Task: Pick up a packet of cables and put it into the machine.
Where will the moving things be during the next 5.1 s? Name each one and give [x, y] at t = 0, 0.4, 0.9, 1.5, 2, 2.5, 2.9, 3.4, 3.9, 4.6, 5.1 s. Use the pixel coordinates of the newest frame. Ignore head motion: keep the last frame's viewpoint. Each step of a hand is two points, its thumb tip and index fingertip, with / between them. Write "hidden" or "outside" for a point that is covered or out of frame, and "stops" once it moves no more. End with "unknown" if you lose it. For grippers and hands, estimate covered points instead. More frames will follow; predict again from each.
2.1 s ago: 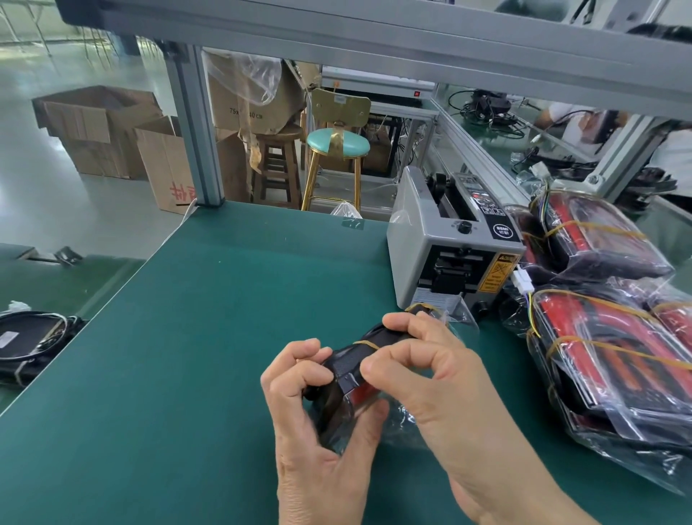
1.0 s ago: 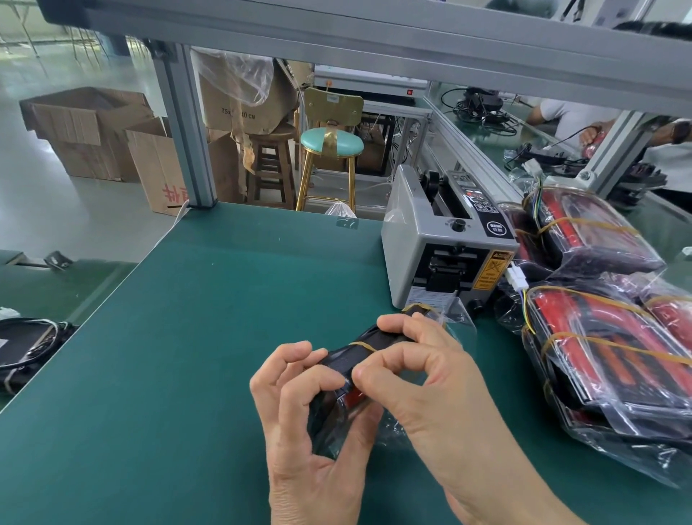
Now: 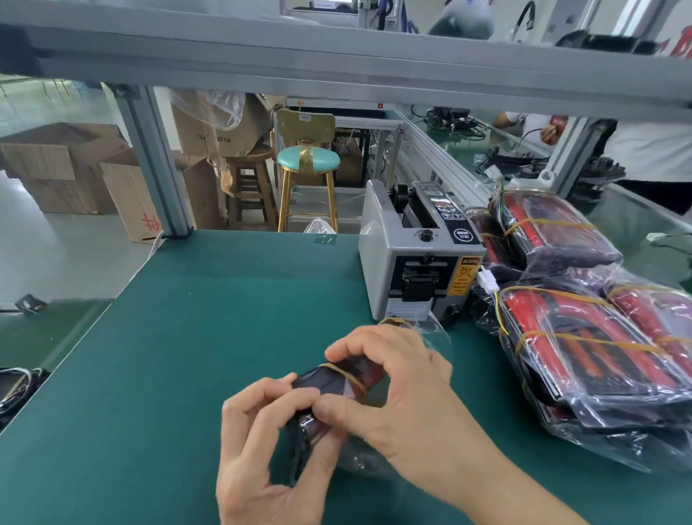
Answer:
red and black unit in a clear bag with rubber bands: [351, 398] [358, 392] [401, 410] [406, 396] [383, 400] [380, 407] [381, 407] [378, 404] stops
left hand: [353, 422]/[331, 397] [324, 429]/[318, 385] [428, 389]/[412, 355] [427, 399]/[414, 384] [429, 397]/[418, 374] [433, 392]/[409, 388] [419, 408]/[417, 374] [406, 424]/[396, 401] [404, 425]/[399, 384] [401, 424]/[412, 383] [399, 430]/[410, 401]
right hand: [310, 411]/[320, 357] [392, 414]/[386, 343] [421, 385]/[427, 388] [457, 312]/[448, 314] [428, 271]/[438, 287] [422, 271]/[436, 277] [452, 291]/[440, 297] [414, 370]/[418, 385] stops

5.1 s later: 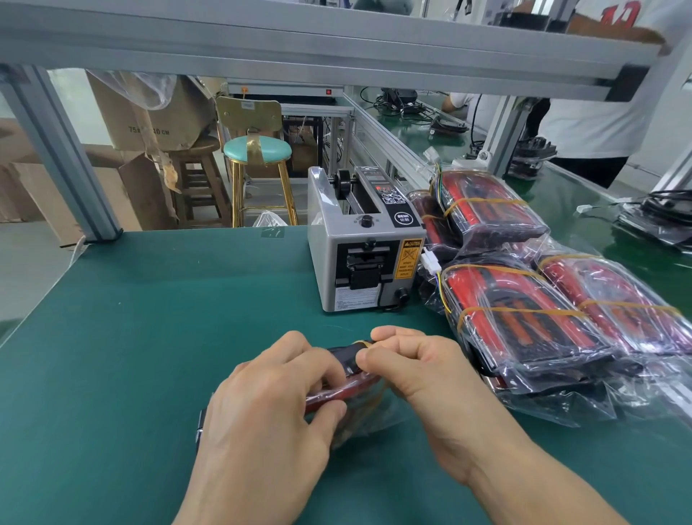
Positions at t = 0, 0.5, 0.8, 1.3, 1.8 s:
red and black unit in a clear bag with rubber bands: [316, 396] [317, 397] [317, 395] [305, 376] [339, 365]
left hand: [341, 423]/[345, 394] [350, 427]/[365, 382] [345, 424]/[352, 392] [312, 408]/[318, 316] [344, 446]/[292, 329]
right hand: [351, 361]/[355, 379] [351, 370]/[357, 379] [348, 353]/[364, 336] [345, 443]/[351, 338] [328, 427]/[394, 284]

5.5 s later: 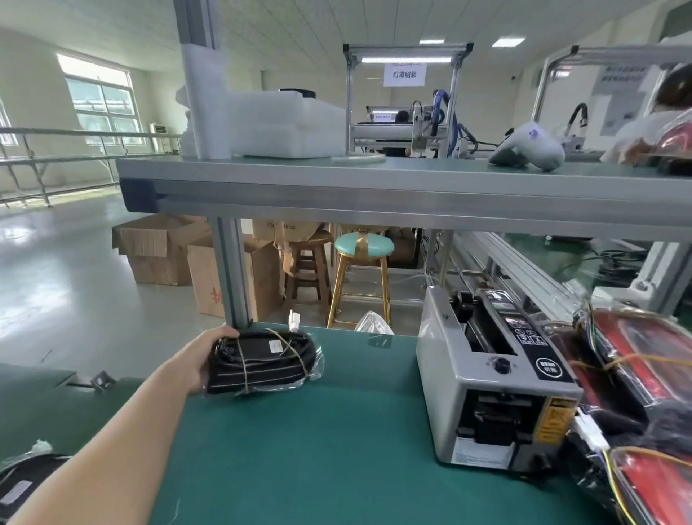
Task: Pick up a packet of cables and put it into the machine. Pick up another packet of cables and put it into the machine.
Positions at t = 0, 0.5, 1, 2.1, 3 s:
red and black unit in a clear bag with rubber bands: [647, 363] [647, 363] [647, 363] [675, 501] outside

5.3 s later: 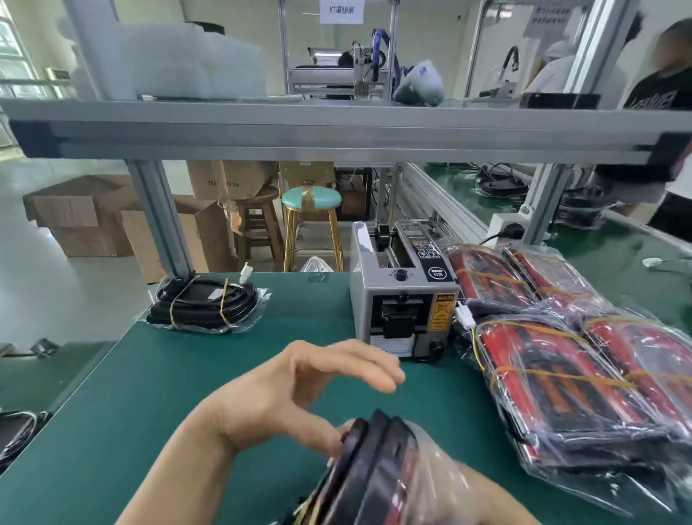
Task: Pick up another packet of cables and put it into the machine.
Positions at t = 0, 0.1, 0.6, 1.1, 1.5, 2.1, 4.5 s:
red and black unit in a clear bag with rubber bands: [373, 476] [327, 465] [335, 428] [341, 424] [339, 429] [330, 432] hidden
left hand: [369, 442]/[400, 386] [340, 385]/[355, 356] [333, 421]/[337, 356] [350, 467]/[343, 366] [341, 462]/[338, 360] [368, 462]/[341, 386] unknown
right hand: [356, 462]/[342, 418] [334, 489]/[336, 436] [385, 478]/[358, 417] [413, 315]/[413, 315] [402, 306]/[404, 308] [385, 329]/[375, 326] unknown

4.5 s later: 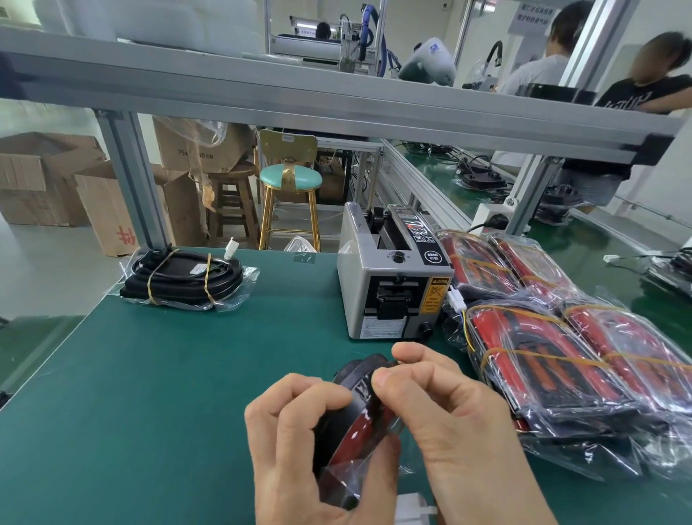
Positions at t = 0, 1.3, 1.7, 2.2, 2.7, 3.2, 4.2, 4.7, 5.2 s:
red and black unit in a clear bag with rubber bands: hidden hidden hidden hidden [362, 418] [358, 424] [335, 434] stops

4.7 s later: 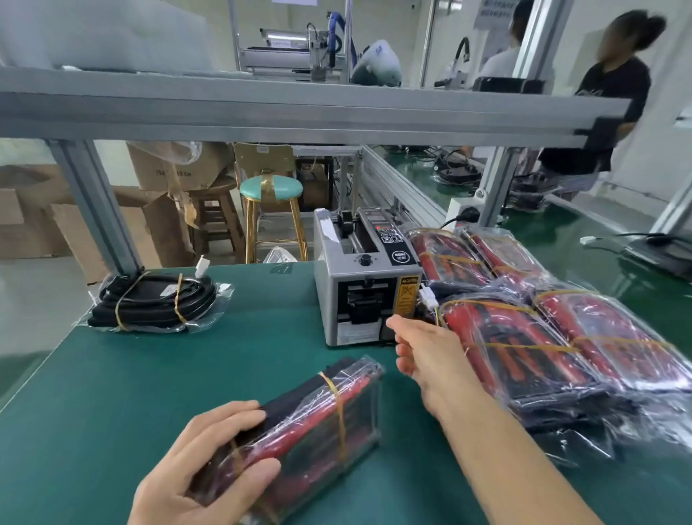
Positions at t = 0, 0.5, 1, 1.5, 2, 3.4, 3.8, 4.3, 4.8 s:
red and black unit in a clear bag with rubber bands: [297, 448] [293, 447] [296, 446] [315, 434] [324, 416] [336, 423] [335, 426] [302, 449] [315, 449]
right hand: [386, 322]/[385, 325] [375, 295]/[388, 307] [368, 297]/[385, 302] [329, 350]/[324, 354] [322, 403]/[321, 415] [340, 401]/[330, 366] [327, 404]/[319, 363] [362, 431]/[349, 393] [372, 403]/[375, 398]

